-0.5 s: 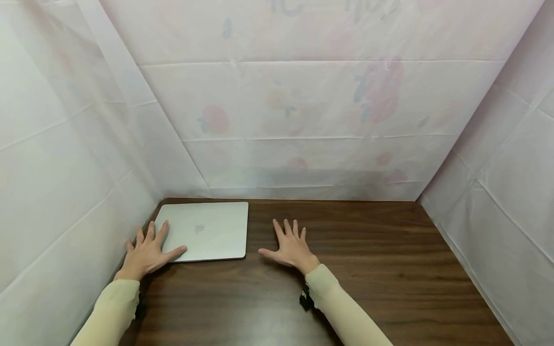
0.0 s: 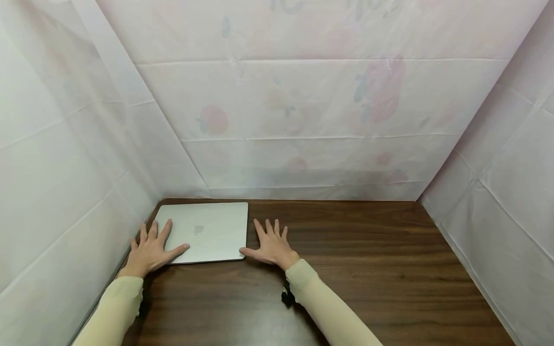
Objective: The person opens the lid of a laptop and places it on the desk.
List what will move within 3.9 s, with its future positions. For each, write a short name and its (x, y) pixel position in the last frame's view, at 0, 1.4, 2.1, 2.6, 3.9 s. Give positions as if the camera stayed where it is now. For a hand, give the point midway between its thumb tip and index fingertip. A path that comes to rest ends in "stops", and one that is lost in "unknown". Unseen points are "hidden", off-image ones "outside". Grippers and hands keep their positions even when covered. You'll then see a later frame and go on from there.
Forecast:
silver laptop: (200, 231) (202, 232) (208, 233) (216, 234) (226, 237)

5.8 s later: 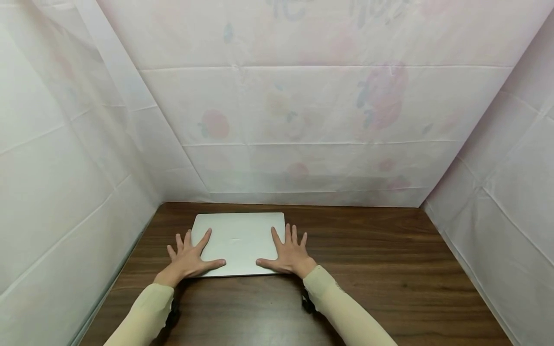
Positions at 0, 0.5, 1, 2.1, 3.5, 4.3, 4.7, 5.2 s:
silver laptop: (237, 243) (247, 246) (255, 248) (269, 251) (282, 255) (287, 257) stops
left hand: (208, 246) (217, 248) (225, 251) (240, 254) (254, 259) unknown

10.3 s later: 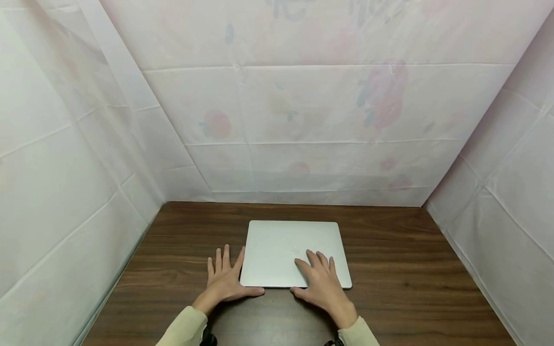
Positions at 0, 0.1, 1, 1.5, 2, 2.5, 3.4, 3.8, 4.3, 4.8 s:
right hand: (286, 276) (286, 277) (285, 280) (285, 279) (285, 277) (286, 277) (286, 274) (286, 271) (285, 267) (285, 264)

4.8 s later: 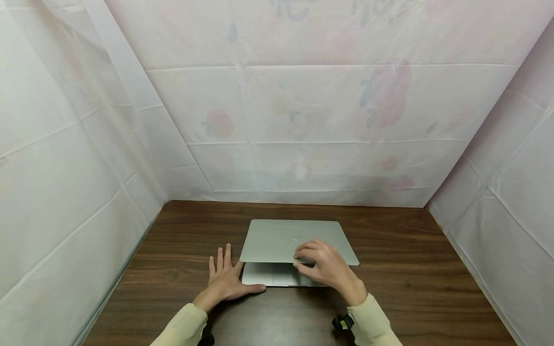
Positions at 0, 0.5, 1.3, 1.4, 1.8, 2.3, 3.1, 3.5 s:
right hand: (287, 263) (286, 261) (286, 258) (286, 257) (287, 254) (288, 248) (288, 237) (289, 233)

